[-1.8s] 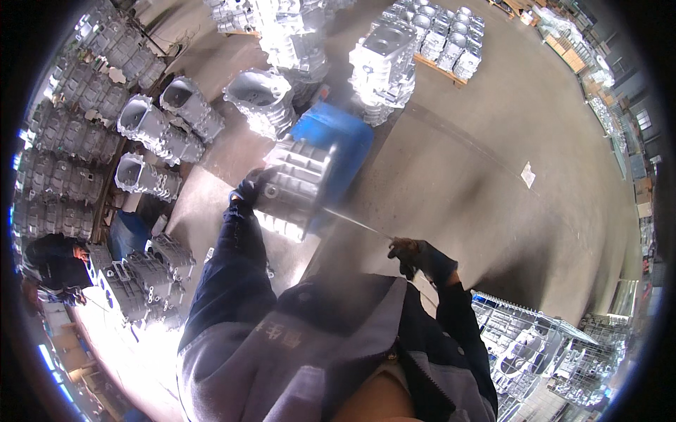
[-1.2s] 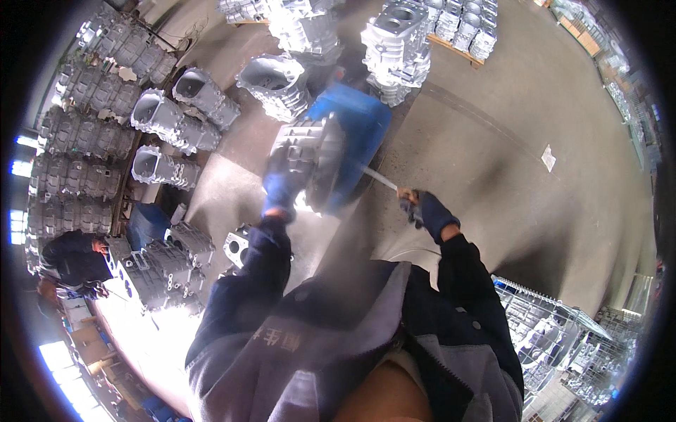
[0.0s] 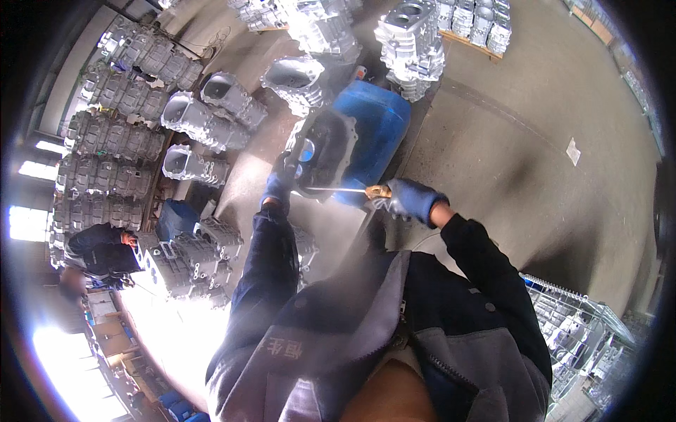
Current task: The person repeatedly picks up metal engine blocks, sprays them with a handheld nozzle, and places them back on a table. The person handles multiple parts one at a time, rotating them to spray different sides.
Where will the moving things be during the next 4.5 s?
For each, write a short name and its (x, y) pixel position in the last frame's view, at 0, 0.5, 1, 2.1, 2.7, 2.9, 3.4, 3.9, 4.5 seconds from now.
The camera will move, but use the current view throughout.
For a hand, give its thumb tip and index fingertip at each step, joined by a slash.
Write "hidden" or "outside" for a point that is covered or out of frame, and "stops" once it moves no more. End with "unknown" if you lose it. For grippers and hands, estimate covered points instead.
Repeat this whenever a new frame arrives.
air blow gun with orange handle and long nozzle: (375, 191) (403, 203) (415, 191) (395, 197) (400, 207) (412, 167) (434, 201) (481, 137) (472, 133)
ribbed silver metal engine housing: (320, 153) (317, 152) (316, 152) (324, 153) (325, 153) (327, 160) (327, 164) (359, 149) (283, 73)
left hand: (294, 160)/(290, 153) (289, 162)/(285, 149) (286, 159)/(286, 151) (302, 162)/(296, 153) (323, 169)/(313, 160) (292, 153)/(282, 149) (298, 166)/(305, 163) (340, 151)/(337, 145) (287, 67)/(287, 63)
right hand: (373, 184)/(375, 186) (407, 208)/(407, 206) (415, 201)/(424, 198) (392, 208)/(403, 201) (409, 205)/(404, 203) (408, 183)/(405, 186) (438, 206)/(430, 202) (481, 165)/(473, 161) (474, 144)/(467, 137)

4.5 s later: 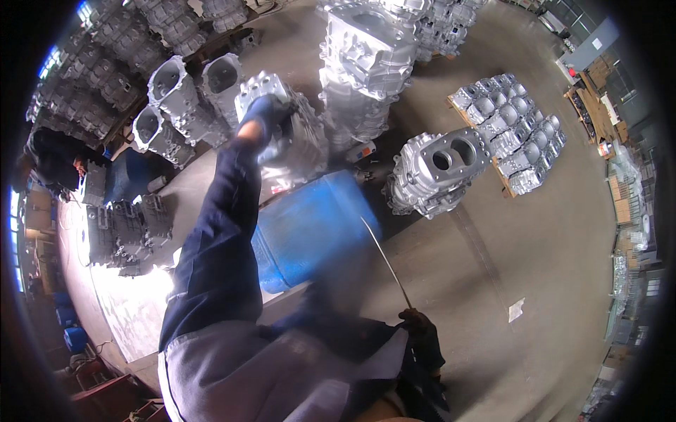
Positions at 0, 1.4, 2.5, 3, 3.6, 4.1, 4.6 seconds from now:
air blow gun with orange handle and long nozzle: (412, 313) (216, 276) (318, 359) (352, 363) (321, 310) (328, 344) (347, 343)
ribbed silver metal engine housing: (279, 124) (288, 111) stops
ribbed silver metal engine housing: hidden (198, 266) (204, 222) (280, 249) (273, 248) (274, 248) (280, 239)
left hand: (286, 122)/(289, 116) (196, 267)/(199, 268) (217, 231)/(213, 221) (279, 250)/(286, 243) (270, 262)/(275, 250) (203, 254)/(198, 241) (290, 251)/(289, 233)
right hand: (405, 324)/(404, 313) (212, 281)/(225, 275) (309, 365)/(311, 352) (337, 364)/(349, 357) (312, 318)/(330, 315) (315, 352)/(330, 348) (342, 348)/(346, 344)

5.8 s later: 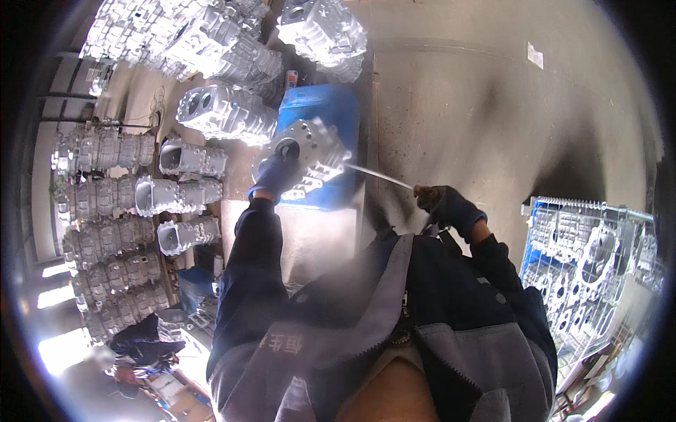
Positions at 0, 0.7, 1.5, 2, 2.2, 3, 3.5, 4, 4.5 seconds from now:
air blow gun with orange handle and long nozzle: (423, 193) (428, 191) (407, 175) (431, 178) (400, 194) (402, 187) (405, 183) (389, 182) (399, 177)
left hand: (295, 163)/(294, 149) (308, 142)/(303, 148) (295, 128)/(300, 133) (296, 158)/(292, 158) (305, 169)/(290, 168) (300, 172)/(288, 168) (301, 176)/(288, 172) stops
right hand: (423, 203)/(419, 196) (422, 211)/(412, 196) (413, 191)/(404, 175) (418, 196)/(414, 192) (399, 199)/(396, 199) (392, 196)/(392, 192) (395, 189)/(393, 185) (387, 188)/(387, 184) (386, 183)/(386, 178)

